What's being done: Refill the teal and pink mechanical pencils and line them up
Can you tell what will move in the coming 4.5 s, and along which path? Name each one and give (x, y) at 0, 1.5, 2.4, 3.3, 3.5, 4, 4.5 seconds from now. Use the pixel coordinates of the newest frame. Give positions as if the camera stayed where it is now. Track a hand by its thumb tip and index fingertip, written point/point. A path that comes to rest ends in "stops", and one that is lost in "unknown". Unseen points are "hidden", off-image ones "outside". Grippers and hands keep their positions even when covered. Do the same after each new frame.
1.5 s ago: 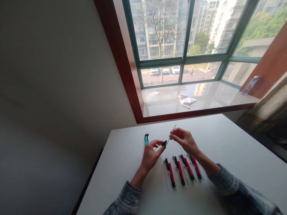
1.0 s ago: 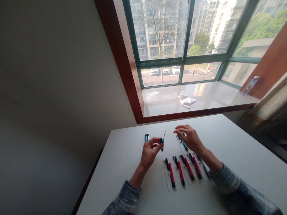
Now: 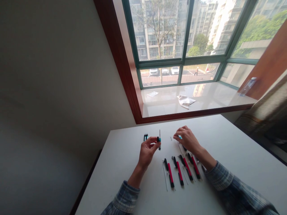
teal mechanical pencil: (159, 143) (165, 144) (165, 144) (155, 142) (155, 142) (158, 143) (162, 143)
black pencil top with clip: hidden hidden hidden (174, 132) (174, 132) (170, 138) (168, 141)
thin refill tube: (160, 134) (169, 137) (170, 140) (164, 136) (165, 137) hidden hidden
left hand: (161, 142)/(161, 140) (166, 145)/(166, 144) (168, 146)/(168, 143) (158, 142)/(160, 140) (159, 142)/(160, 141) (161, 143)/(163, 142) (163, 144)/(165, 142)
right hand: (174, 136)/(174, 138) (175, 131)/(175, 130) (167, 146)/(166, 141) (175, 134)/(174, 131) (175, 134)/(173, 131) (170, 140)/(169, 137) (169, 139)/(170, 141)

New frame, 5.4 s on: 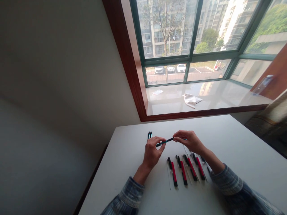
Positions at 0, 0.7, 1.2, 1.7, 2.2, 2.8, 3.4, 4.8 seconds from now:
teal mechanical pencil: (165, 142) (166, 141) (166, 141) (167, 142) (168, 142) (168, 142) (171, 132) (159, 136)
black pencil top with clip: (170, 139) (170, 140) (170, 139) (171, 141) (173, 141) (172, 142) (159, 130) (156, 130)
left hand: (165, 143)/(167, 142) (165, 143)/(168, 142) (166, 143)/(168, 141) (167, 143)/(169, 142) (167, 144)/(170, 142) (167, 143)/(169, 142) (151, 131)/(151, 128) (148, 130)/(145, 125)
right hand: (174, 139)/(173, 139) (174, 138)/(173, 141) (174, 138)/(175, 139) (174, 137)/(177, 143) (172, 143)/(174, 141) (172, 142)/(174, 143) (174, 135)/(176, 136) (163, 145)/(161, 141)

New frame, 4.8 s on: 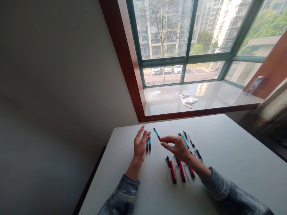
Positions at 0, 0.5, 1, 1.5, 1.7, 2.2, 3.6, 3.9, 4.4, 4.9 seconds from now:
teal mechanical pencil: (157, 135) (149, 142) (148, 142) (149, 142) (154, 136) stops
black pencil top with clip: (155, 130) (151, 135) stops
black pencil grip section: (180, 135) (180, 135) (180, 135) (180, 135) (180, 135) (180, 135) (158, 143) (158, 143) (160, 145) (161, 145)
left hand: (147, 131)/(144, 126) (139, 132)/(140, 129) (141, 133)/(142, 131) (143, 134)/(144, 132) (144, 133)/(145, 132) (150, 133)/(150, 132) (162, 143)/(162, 142) (161, 143)/(161, 142) (163, 145)/(163, 143) (164, 146)/(164, 144)
right hand: (162, 145)/(160, 140) (153, 152)/(151, 151) (152, 154)/(152, 155) (153, 154)/(153, 156) (157, 150)/(153, 148) (185, 140)/(177, 127) (181, 130)/(180, 129) (180, 128)/(179, 129) (168, 142)/(166, 141) (168, 143)/(167, 144)

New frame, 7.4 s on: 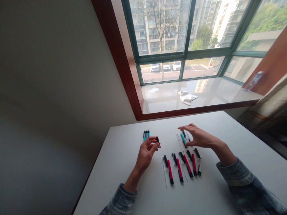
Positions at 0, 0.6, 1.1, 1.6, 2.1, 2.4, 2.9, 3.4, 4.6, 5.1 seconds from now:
teal mechanical pencil: (184, 140) (177, 136) (161, 149) (160, 149) (159, 150) (160, 151) (162, 150) (161, 150) (163, 150) (153, 152)
black pencil grip section: (158, 140) (156, 139) (157, 139) (156, 140) (158, 142) (161, 143) (163, 145) (161, 144) (163, 145) (156, 143)
thin refill tube: hidden hidden hidden hidden hidden hidden hidden (178, 136) (166, 140) (157, 137)
left hand: (160, 143)/(159, 140) (159, 143)/(157, 138) (160, 143)/(159, 140) (160, 144)/(158, 139) (161, 146)/(160, 142) (164, 146)/(162, 144) (165, 147)/(165, 145) (164, 146)/(163, 144) (166, 148)/(165, 145) (159, 145)/(157, 142)
right hand: (186, 144)/(178, 129) (180, 144)/(173, 126) (166, 160)/(157, 138) (180, 136)/(178, 135) (178, 135)/(178, 136) (172, 135)/(169, 135) (166, 145)/(163, 138) (177, 139)/(180, 141) (170, 140)/(167, 137) (176, 135)/(176, 136)

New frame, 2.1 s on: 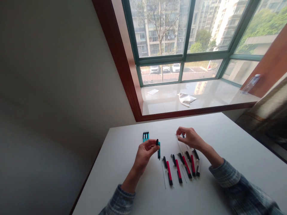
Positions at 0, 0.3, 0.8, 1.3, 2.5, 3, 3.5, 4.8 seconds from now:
teal mechanical pencil: (159, 150) (160, 150) (161, 149) (160, 149) (162, 150) (152, 151) (157, 146) (160, 147)
thin refill tube: hidden hidden hidden (177, 137) (165, 141) (157, 138) (163, 139) (166, 141)
left hand: (161, 146)/(159, 143) (163, 147)/(162, 144) (165, 148)/(164, 146) (163, 147)/(162, 145) (166, 149)/(164, 146) (158, 146)/(156, 143) (160, 146)/(159, 144) (161, 148)/(162, 146)
right hand: (177, 136)/(177, 136) (171, 136)/(169, 136) (166, 146)/(162, 139) (176, 140)/(179, 142) (169, 141)/(166, 138) (175, 136)/(175, 137) (172, 135)/(170, 133) (172, 136)/(171, 134)

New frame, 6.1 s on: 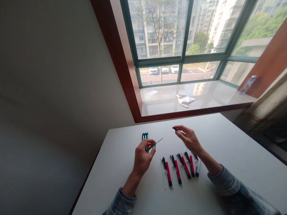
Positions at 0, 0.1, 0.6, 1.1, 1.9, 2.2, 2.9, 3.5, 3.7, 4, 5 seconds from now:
teal mechanical pencil: (151, 146) (150, 146) (151, 145) (157, 147) (158, 147) (159, 148) (159, 148) (160, 146) (160, 146) (159, 145) (148, 141)
black pencil top with clip: (176, 129) (175, 132) (170, 138) (167, 144) (164, 145) (164, 146) (164, 146) (165, 145) (164, 146) (164, 146) (146, 133)
left hand: (156, 146)/(156, 144) (154, 145)/(155, 143) (155, 145)/(157, 143) (159, 148)/(162, 145) (159, 149)/(161, 144) (160, 149)/(162, 144) (160, 149)/(162, 144) (159, 148)/(162, 143) (159, 148)/(161, 144) (159, 146)/(160, 142) (137, 138)/(137, 135)
right hand: (176, 132)/(173, 128) (174, 135)/(169, 131) (171, 140)/(168, 138) (165, 147)/(165, 145) (166, 146)/(167, 145) (166, 146)/(168, 146) (165, 146)/(167, 147) (166, 147)/(167, 146) (165, 146)/(168, 148) (167, 148)/(163, 147) (150, 154)/(148, 152)

